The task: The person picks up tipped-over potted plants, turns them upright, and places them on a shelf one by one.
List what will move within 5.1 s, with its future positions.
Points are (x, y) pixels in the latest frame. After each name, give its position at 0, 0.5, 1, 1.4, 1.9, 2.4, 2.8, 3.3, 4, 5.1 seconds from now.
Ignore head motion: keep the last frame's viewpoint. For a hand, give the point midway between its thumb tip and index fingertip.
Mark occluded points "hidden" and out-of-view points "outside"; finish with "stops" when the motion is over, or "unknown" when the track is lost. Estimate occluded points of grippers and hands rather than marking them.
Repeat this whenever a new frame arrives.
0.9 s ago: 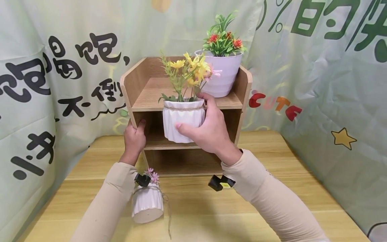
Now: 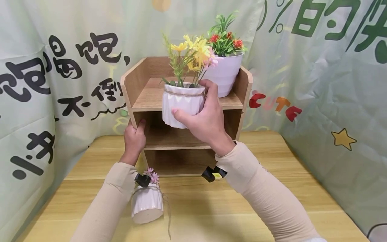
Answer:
small white ribbed pot with yellow and pink flowers: (183, 104) (183, 96) (183, 92) (181, 91) (180, 90) (179, 87) (179, 87) (180, 85) (180, 84) (181, 80)
right hand: (190, 96) (190, 89) (189, 86) (187, 84) (186, 84) (186, 82) (185, 83) (176, 87) stops

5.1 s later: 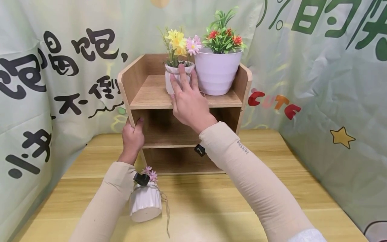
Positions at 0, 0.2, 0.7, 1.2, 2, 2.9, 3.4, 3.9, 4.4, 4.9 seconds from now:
left hand: (143, 117) (143, 117) (143, 117) (143, 117) (143, 117) (143, 117) (143, 117) (141, 116) (138, 125) (135, 153)
right hand: (174, 84) (175, 84) (176, 85) (184, 86) (211, 91) (248, 103) (244, 107) stops

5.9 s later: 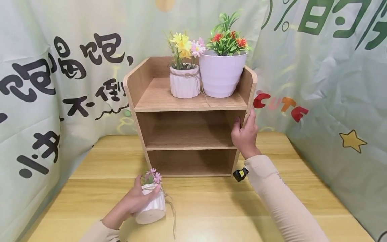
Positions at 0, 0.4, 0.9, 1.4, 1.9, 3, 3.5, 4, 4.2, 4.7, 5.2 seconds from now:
small white ribbed pot with pink flowers: (150, 202) (149, 202) (144, 200) (135, 193) (126, 185) (119, 163) (123, 153) (133, 141) (134, 135) (136, 121) (136, 109)
left hand: (151, 181) (154, 186) (147, 186) (134, 181) (124, 175) (120, 156) (124, 148) (134, 136) (136, 129) (140, 114) (139, 102)

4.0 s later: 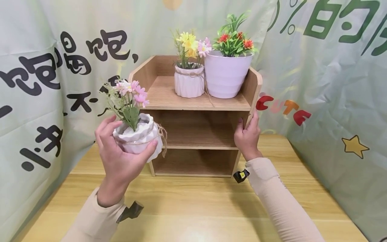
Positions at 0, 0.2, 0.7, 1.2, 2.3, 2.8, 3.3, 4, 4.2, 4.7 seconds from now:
small white ribbed pot with pink flowers: (138, 138) (140, 132) (142, 118) (143, 106) (155, 94) (160, 91) (161, 89) (159, 87) stops
left hand: (139, 133) (141, 126) (145, 111) (145, 100) (161, 85) (167, 82) (171, 78) (172, 75) stops

